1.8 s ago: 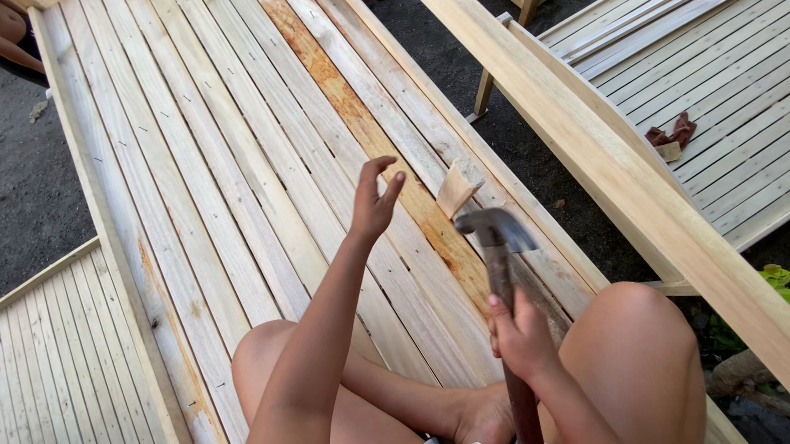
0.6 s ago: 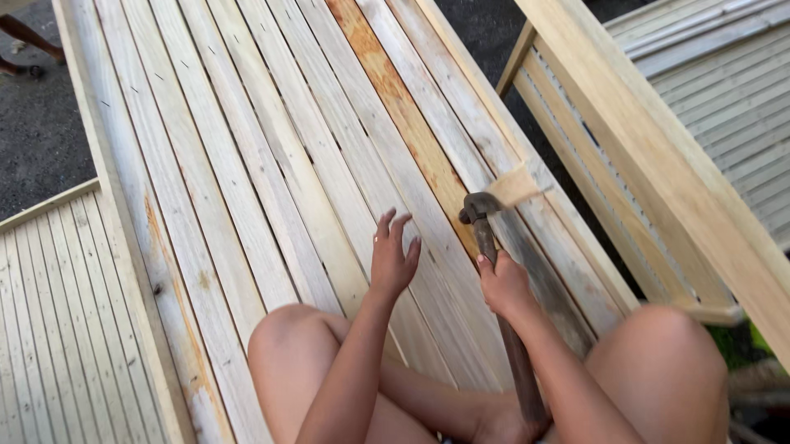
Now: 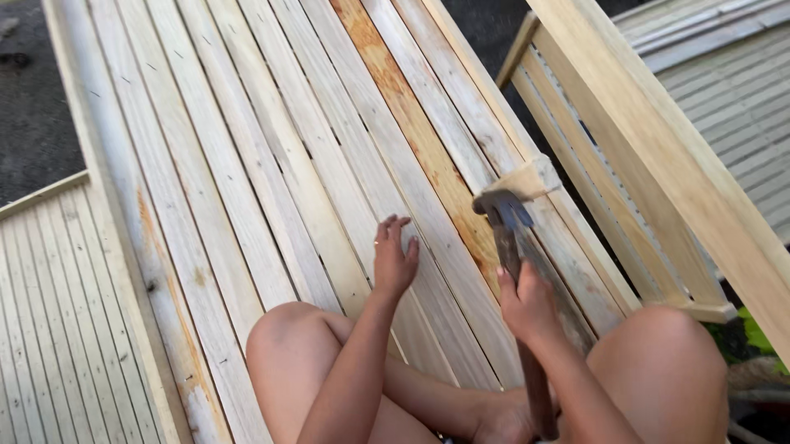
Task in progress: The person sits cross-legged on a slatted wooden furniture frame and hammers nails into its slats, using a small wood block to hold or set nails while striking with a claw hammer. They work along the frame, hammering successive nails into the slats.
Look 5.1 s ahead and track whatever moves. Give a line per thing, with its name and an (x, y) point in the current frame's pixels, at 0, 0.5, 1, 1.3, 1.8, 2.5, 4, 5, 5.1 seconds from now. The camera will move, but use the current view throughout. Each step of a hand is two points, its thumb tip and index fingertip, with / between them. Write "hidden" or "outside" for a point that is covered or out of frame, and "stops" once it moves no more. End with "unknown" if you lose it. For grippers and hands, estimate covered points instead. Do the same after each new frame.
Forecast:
claw hammer: (516, 290) (554, 302) (548, 275) (549, 275) (540, 274) (546, 274) (534, 276) (540, 258) (541, 257)
small wood wedge block: (523, 183) (523, 183) (516, 187) (449, 162) (451, 165) (407, 211) (408, 210) (392, 167) (404, 152)
left hand: (416, 240)/(410, 220) (507, 213)/(488, 161) (517, 202)/(509, 178) (463, 166)/(454, 151) (462, 168)/(450, 149) (478, 248)/(462, 233) (427, 220)/(419, 192) (423, 182)/(400, 155) (427, 172)/(404, 144)
right hand: (496, 272)/(507, 279) (543, 266)/(542, 280) (539, 233)/(536, 255) (540, 230)/(539, 255) (531, 231)/(530, 254) (535, 232)/(534, 254) (513, 234)/(521, 255) (513, 217)/(522, 243) (513, 217)/(522, 243)

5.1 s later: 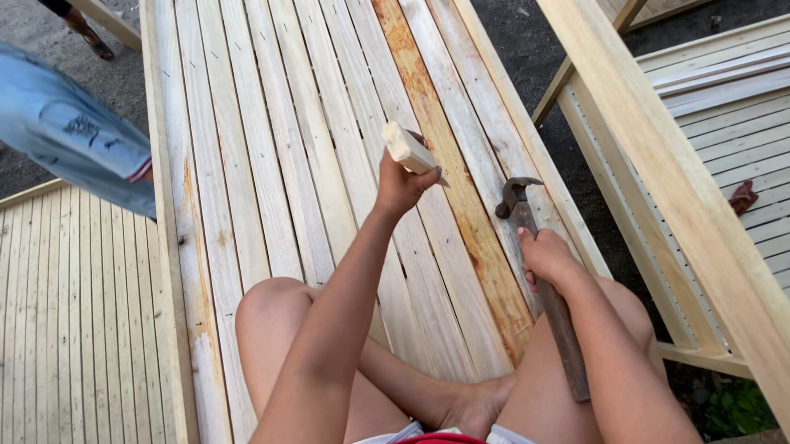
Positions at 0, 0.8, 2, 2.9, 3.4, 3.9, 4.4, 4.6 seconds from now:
claw hammer: (542, 271) (539, 268) (540, 237) (487, 254) (496, 257) (498, 274) (499, 268) (501, 276)
small wood wedge block: (410, 150) (461, 148) (460, 148) (440, 148) stops
left hand: (437, 174)/(419, 146) (466, 184)/(458, 147) (465, 166)/(468, 155) (357, 214)/(326, 203) (357, 217)/(320, 205) (356, 221)/(319, 208) (390, 201)/(347, 178) (491, 159)/(469, 104)
right hand: (519, 228)/(526, 256) (519, 226)/(520, 247) (527, 222)/(527, 236) (471, 234)/(486, 235) (479, 243)/(497, 244) (483, 255)/(501, 243) (483, 250)/(499, 241) (479, 242)/(499, 236)

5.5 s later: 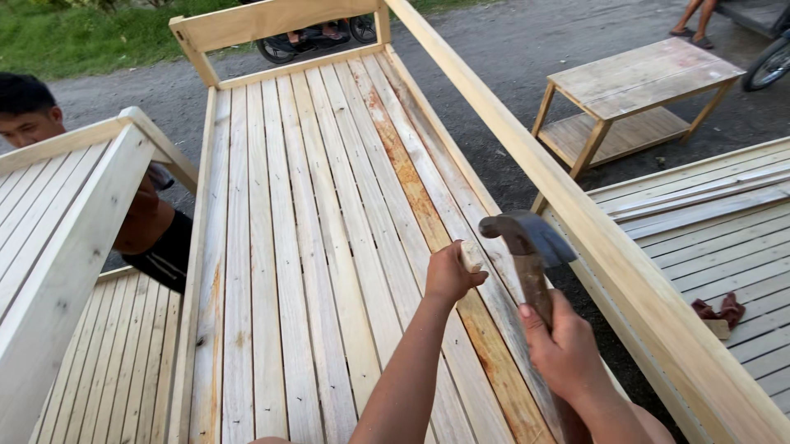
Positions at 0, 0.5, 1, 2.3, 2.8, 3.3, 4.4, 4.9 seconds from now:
claw hammer: (541, 314) (517, 304) (513, 401) (487, 386) (507, 384) (484, 411) (558, 379) (525, 391)
small wood wedge block: (470, 258) (471, 251) (467, 268) (467, 268) (467, 268) (467, 268) (464, 368) (376, 305)
left hand: (486, 276)/(472, 255) (488, 277)/(471, 255) (403, 327)/(388, 306) (391, 365)/(386, 343) (392, 361)/(390, 339) (389, 369)/(394, 338) (476, 375)/(504, 356) (391, 321)/(372, 302)
right hand: (521, 309)/(529, 314) (504, 301)/(516, 313) (502, 384)/(502, 400) (474, 359)/(482, 375) (487, 362)/(494, 377) (476, 369)/(483, 391) (545, 369)/(541, 381) (512, 376)/(514, 390)

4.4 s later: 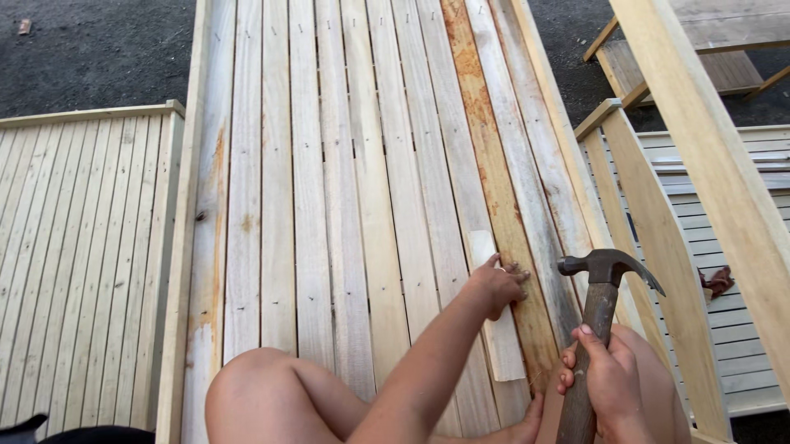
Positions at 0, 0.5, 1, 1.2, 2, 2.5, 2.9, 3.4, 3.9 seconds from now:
claw hammer: (592, 339) (559, 346) (544, 335) (511, 355) (541, 351) (519, 346) (513, 339) (516, 337) (529, 311)
small wood wedge block: (496, 308) (423, 226) (385, 232) (383, 231) (390, 231) (400, 232) (412, 233) (459, 242) (433, 198)
left hand: (492, 308)/(525, 295) (420, 239)/(403, 214) (416, 237)/(380, 211) (416, 240)/(378, 210) (416, 237)/(397, 208) (408, 239)/(396, 212) (420, 241)/(410, 214) (449, 240)/(438, 213) (440, 215)/(423, 186)
right hand: (583, 327)/(572, 336) (550, 329)/(545, 341) (527, 303)/(525, 317) (499, 306)/(504, 324) (525, 304)/(520, 313) (502, 308)/(504, 313) (494, 309)/(499, 312) (497, 308)/(501, 311) (515, 288)/(511, 296)

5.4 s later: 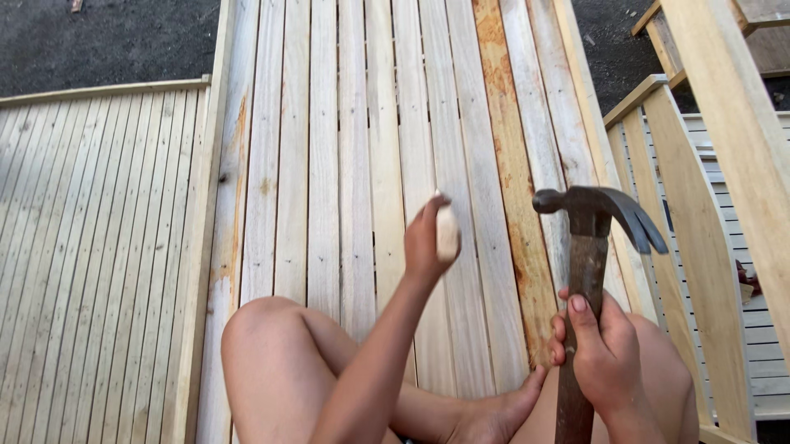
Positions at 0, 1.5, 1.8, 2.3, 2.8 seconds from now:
claw hammer: (584, 302) (567, 259) (558, 297) (505, 285) (532, 282)
small wood wedge block: (446, 232) (502, 154) (494, 158) stops
left hand: (451, 229)/(443, 200) (500, 174)/(492, 148) (466, 200)/(452, 156) (393, 248)/(386, 222) (393, 254)/(386, 226)
right hand: (576, 299)/(561, 298) (548, 251)/(545, 266) (546, 295)/(535, 300) (492, 268)/(496, 283) (512, 279)/(518, 291)

